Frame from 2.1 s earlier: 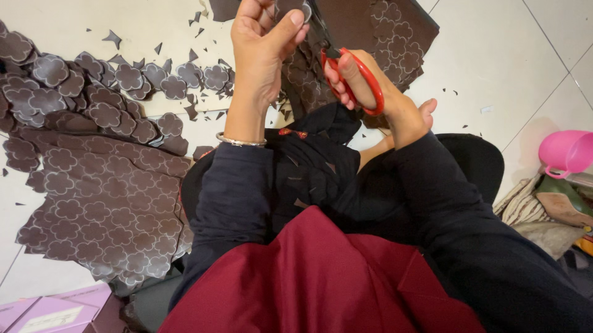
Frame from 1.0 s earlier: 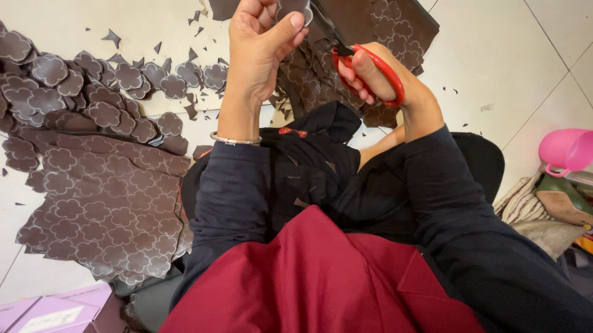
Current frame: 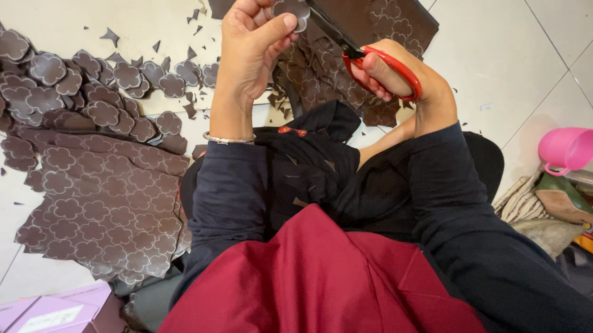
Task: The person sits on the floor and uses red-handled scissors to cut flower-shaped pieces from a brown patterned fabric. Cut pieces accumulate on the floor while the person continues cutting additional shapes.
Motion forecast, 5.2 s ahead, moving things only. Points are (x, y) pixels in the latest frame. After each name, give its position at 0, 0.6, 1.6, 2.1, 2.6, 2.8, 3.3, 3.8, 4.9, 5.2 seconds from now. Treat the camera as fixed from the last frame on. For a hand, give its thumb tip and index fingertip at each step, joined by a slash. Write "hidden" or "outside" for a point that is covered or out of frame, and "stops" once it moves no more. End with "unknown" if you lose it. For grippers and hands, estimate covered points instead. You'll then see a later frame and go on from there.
red-handled scissors: (357, 55) (341, 52) (377, 31) (373, 31) (384, 18) (409, 4) (391, 13) (385, 15) (369, 27) (391, 19)
brown fabric flower cutout: (291, 14) (290, 13) (255, 8) hidden hidden hidden hidden hidden hidden hidden
brown flower-patterned fabric sheet: (348, 15) (348, 15) (348, 15) (348, 15) (348, 15) (348, 15) (338, 15) (334, 12) outside outside
left hand: (290, 17)/outside (291, 13)/outside outside outside unknown
right hand: (374, 60)/(374, 86) (361, 62)/(351, 84) (375, 13)/(359, 51) (367, 17)/(358, 53) (385, 1)/(364, 38) outside/(378, 15) outside/(365, 8) (371, 1)/(356, 13) (357, 15)/(343, 19) (361, 12)/(378, 16)

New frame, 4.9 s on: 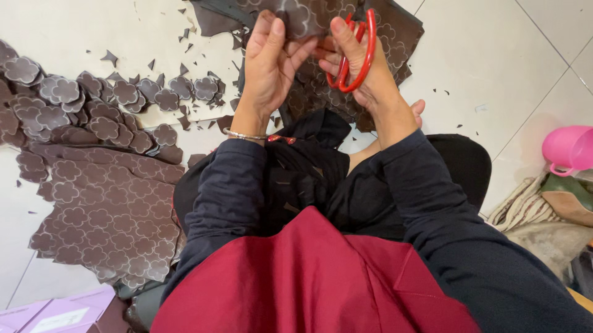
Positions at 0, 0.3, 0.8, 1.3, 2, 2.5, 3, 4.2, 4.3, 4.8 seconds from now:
red-handled scissors: (357, 35) (378, 27) (358, 29) (322, 56) (318, 69) (318, 68) (319, 66) (328, 64) (330, 64) (341, 66)
brown flower-patterned fabric sheet: (292, 11) (295, 17) (237, 27) (182, 37) (197, 37) (204, 37) (206, 42) (197, 42) (197, 42) (206, 39)
left hand: (277, 20)/(284, 13) (309, 58)/(307, 21) (282, 28)/(293, 21) (252, 10)/(260, 10) (272, 25)/(277, 15) (285, 30)/(285, 25) (288, 26)/(291, 26) (288, 29)/(290, 35) (288, 31)/(290, 36) (287, 34)/(289, 34)
right hand: (343, 25)/(333, 28) (347, 21)/(365, 24) (333, 37)/(344, 33) (312, 72)/(309, 71) (315, 84)/(303, 84) (336, 91)/(306, 87) (337, 93)/(305, 86) (349, 87)/(336, 87) (349, 84)/(339, 86) (364, 90)/(353, 87)

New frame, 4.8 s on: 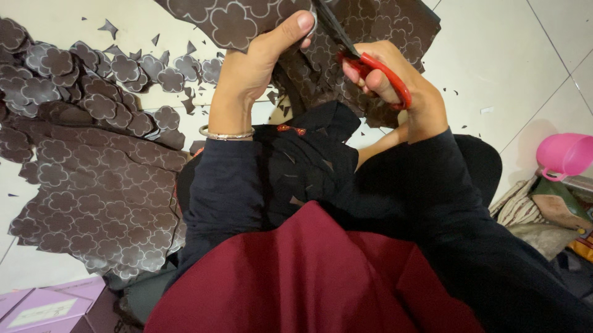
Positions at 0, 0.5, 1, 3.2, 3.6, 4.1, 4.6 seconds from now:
red-handled scissors: (357, 57) (363, 61) (354, 52) (385, 57) (362, 65) (358, 67) (342, 68)
brown flower-patterned fabric sheet: (239, 15) (246, 15) (266, 6) hidden (268, 18) (272, 23) (279, 25)
left hand: (305, 18)/(306, 19) (306, 28)/(304, 29) outside unknown
right hand: (383, 84)/(364, 80) (393, 81)/(372, 81) (365, 79)/(363, 76) (403, 73)/(365, 101) (405, 78)/(364, 107) (401, 79)/(360, 106) (390, 66)/(343, 112)

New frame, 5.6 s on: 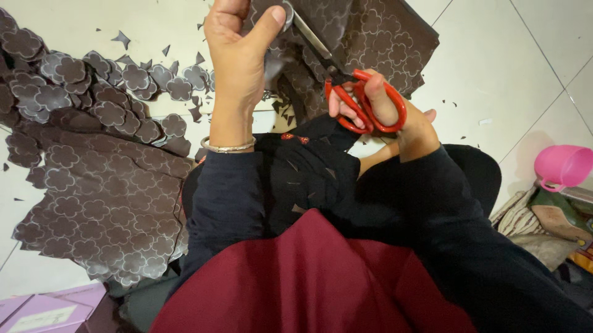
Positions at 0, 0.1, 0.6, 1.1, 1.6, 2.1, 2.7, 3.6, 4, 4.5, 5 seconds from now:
red-handled scissors: (340, 77) (341, 77) (341, 78) (341, 79) (340, 78) (344, 78) (353, 76) (359, 88) (339, 75) (338, 80) (338, 84)
brown flower-patterned fabric sheet: (301, 28) (304, 25) (311, 18) (322, 23) (327, 24) (330, 26) (332, 26) (318, 27) (315, 19) (316, 22) (321, 23)
brown fabric flower cutout: hidden hidden (283, 20) (287, 25) (291, 26) (293, 27) (295, 33) (281, 57) (275, 21) (280, 31) (281, 35)
left hand: (280, 13)/outside (284, 16)/outside (299, 30)/outside (302, 35)/outside (302, 34)/outside (303, 35)/outside (305, 40)/(296, 3) (291, 64)/(294, 6) (291, 18)/(279, 1) (297, 36)/(286, 2) (299, 43)/(282, 9)
right hand: (387, 86)/(337, 115) (389, 81)/(334, 117) (382, 91)/(333, 113) (387, 104)/(335, 111) (386, 103)/(336, 81) (381, 100)/(347, 104) (384, 104)/(363, 103) (395, 117)/(374, 128) (358, 95)/(347, 102) (366, 96)/(336, 107) (366, 105)/(343, 109)

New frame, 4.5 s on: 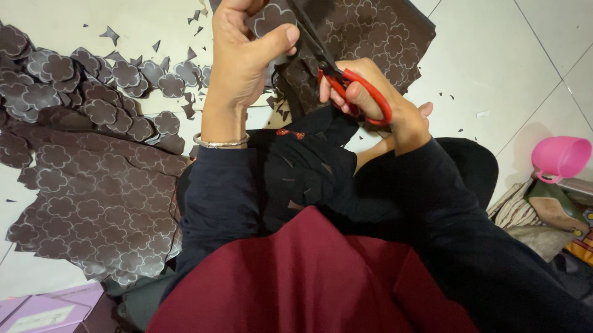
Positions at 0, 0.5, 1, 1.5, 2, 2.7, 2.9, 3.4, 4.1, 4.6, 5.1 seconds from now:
red-handled scissors: (334, 74) (333, 78) (341, 78) (334, 67) (331, 66) (341, 63) (343, 63) (348, 67) (332, 64) stops
brown flower-patterned fabric sheet: (310, 14) (315, 15) (322, 23) (287, 7) (296, 18) (292, 24) (290, 25) (274, 40) (295, 37) (319, 36) (316, 42)
brown fabric flower cutout: (273, 24) (274, 28) (274, 33) outside (273, 4) (275, 7) (275, 8) (275, 14) (275, 12) (281, 11) (282, 12)
left hand: (291, 29)/outside (293, 37)/(275, 2) (292, 48)/(279, 9) (293, 8)/outside (289, 8)/outside (291, 12)/outside (290, 11)/outside (285, 19)/outside (288, 10)/outside (293, 7)/outside (292, 9)/outside
right hand: (361, 90)/(332, 101) (362, 99)/(339, 103) (373, 101)/(356, 105) (337, 85)/(335, 91) (344, 84)/(333, 93) (365, 86)/(352, 92) (368, 87)/(355, 92) (375, 82)/(363, 96) (358, 84)/(334, 96) (350, 84)/(327, 96) (356, 82)/(331, 93)

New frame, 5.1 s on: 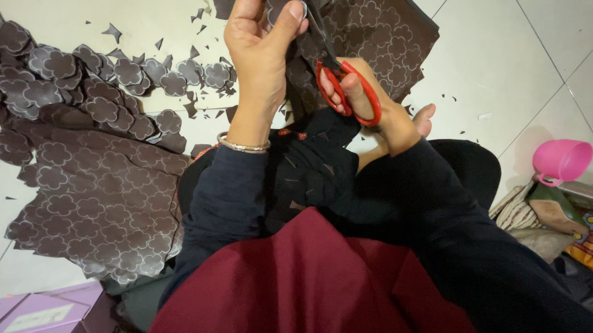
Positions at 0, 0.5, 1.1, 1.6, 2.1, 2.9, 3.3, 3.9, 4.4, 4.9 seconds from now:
red-handled scissors: (333, 67) (336, 63) (341, 62) (363, 39) (339, 59) (342, 60) (347, 65) (352, 70) (358, 52) (345, 65)
brown flower-patterned fabric sheet: (320, 42) (312, 43) (309, 34) (200, 26) stops
brown fabric flower cutout: (285, 11) (284, 10) (279, 12) (279, 10) (292, 15) (293, 19) (290, 25) (288, 34) (276, 18) (288, 18)
left hand: (295, 9)/outside (295, 7)/outside (291, 9)/outside (287, 7)/outside (299, 17)/outside (299, 18)/(282, 5) (296, 29)/(288, 29) (293, 39)/(284, 34) (287, 22)/(283, 2) (296, 25)/(284, 6)
right hand: (359, 83)/(334, 94) (360, 79)/(339, 93) (369, 77)/(355, 96) (369, 54)/(343, 56) (348, 75)/(322, 75) (369, 74)/(341, 90) (379, 75)/(352, 96) (388, 79)/(370, 101) (386, 65)/(346, 83) (361, 78)/(338, 92)

